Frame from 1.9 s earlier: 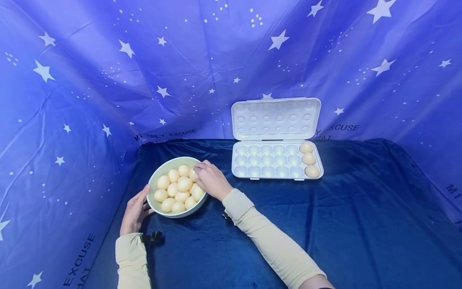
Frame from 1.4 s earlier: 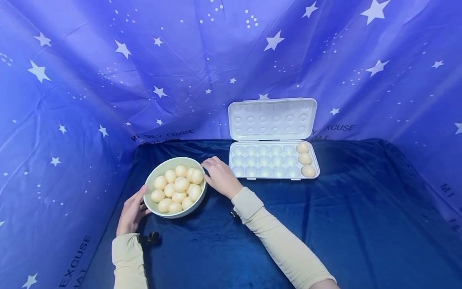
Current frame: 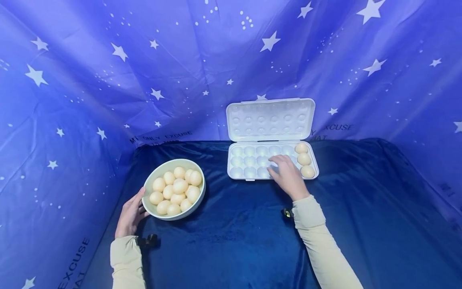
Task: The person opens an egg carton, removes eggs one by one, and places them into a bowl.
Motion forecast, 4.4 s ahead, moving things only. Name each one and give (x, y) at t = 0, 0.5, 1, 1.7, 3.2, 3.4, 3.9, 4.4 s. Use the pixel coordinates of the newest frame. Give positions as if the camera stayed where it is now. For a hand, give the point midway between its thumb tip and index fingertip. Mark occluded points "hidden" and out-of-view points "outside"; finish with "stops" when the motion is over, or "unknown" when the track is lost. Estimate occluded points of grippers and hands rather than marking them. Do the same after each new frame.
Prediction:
cream egg: (308, 172) (305, 171) (303, 171) (306, 168) (248, 164) (237, 166) (213, 173) (199, 183)
right hand: (275, 164) (298, 166) (310, 170) (310, 165) (249, 163) (237, 165) (213, 172) (199, 183)

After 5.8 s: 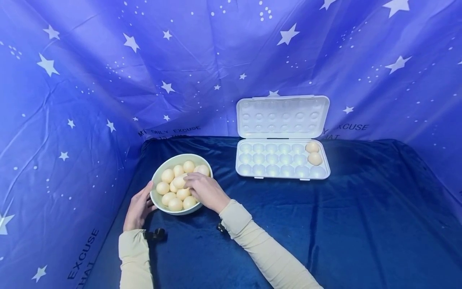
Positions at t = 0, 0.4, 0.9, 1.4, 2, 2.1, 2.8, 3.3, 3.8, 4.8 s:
cream egg: (315, 158) (315, 158) (315, 158) (315, 158) (314, 158) (314, 158) (313, 159) (312, 158) (310, 154) (266, 152)
right hand: (192, 189) (197, 183) (227, 176) (260, 166) (302, 160) (308, 159) (320, 160) (319, 156) (314, 154) (268, 153)

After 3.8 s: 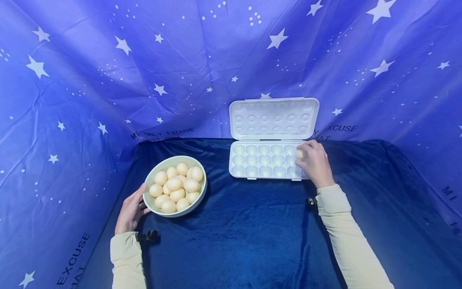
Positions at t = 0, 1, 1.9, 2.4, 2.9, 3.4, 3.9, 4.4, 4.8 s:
cream egg: (301, 154) (258, 153) (211, 172) (199, 180) (192, 185) (189, 188) (194, 189) stops
right hand: (305, 154) (260, 153) (213, 173) (200, 181) (193, 185) (192, 187) (199, 183) (227, 170) (255, 161)

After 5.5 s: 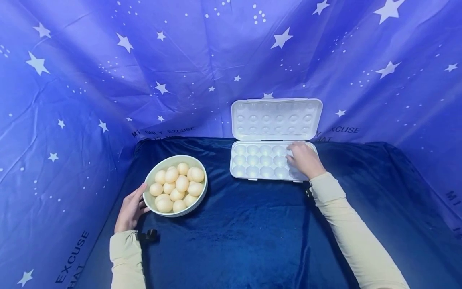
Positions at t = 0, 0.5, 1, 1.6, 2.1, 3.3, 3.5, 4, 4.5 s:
cream egg: (303, 149) (302, 149) (303, 150) (304, 151) (304, 147) (242, 150) (222, 161) (187, 188) (183, 192)
right hand: (295, 153) (309, 153) (311, 150) (311, 149) (310, 146) (245, 152) (227, 162) (192, 190) (188, 193)

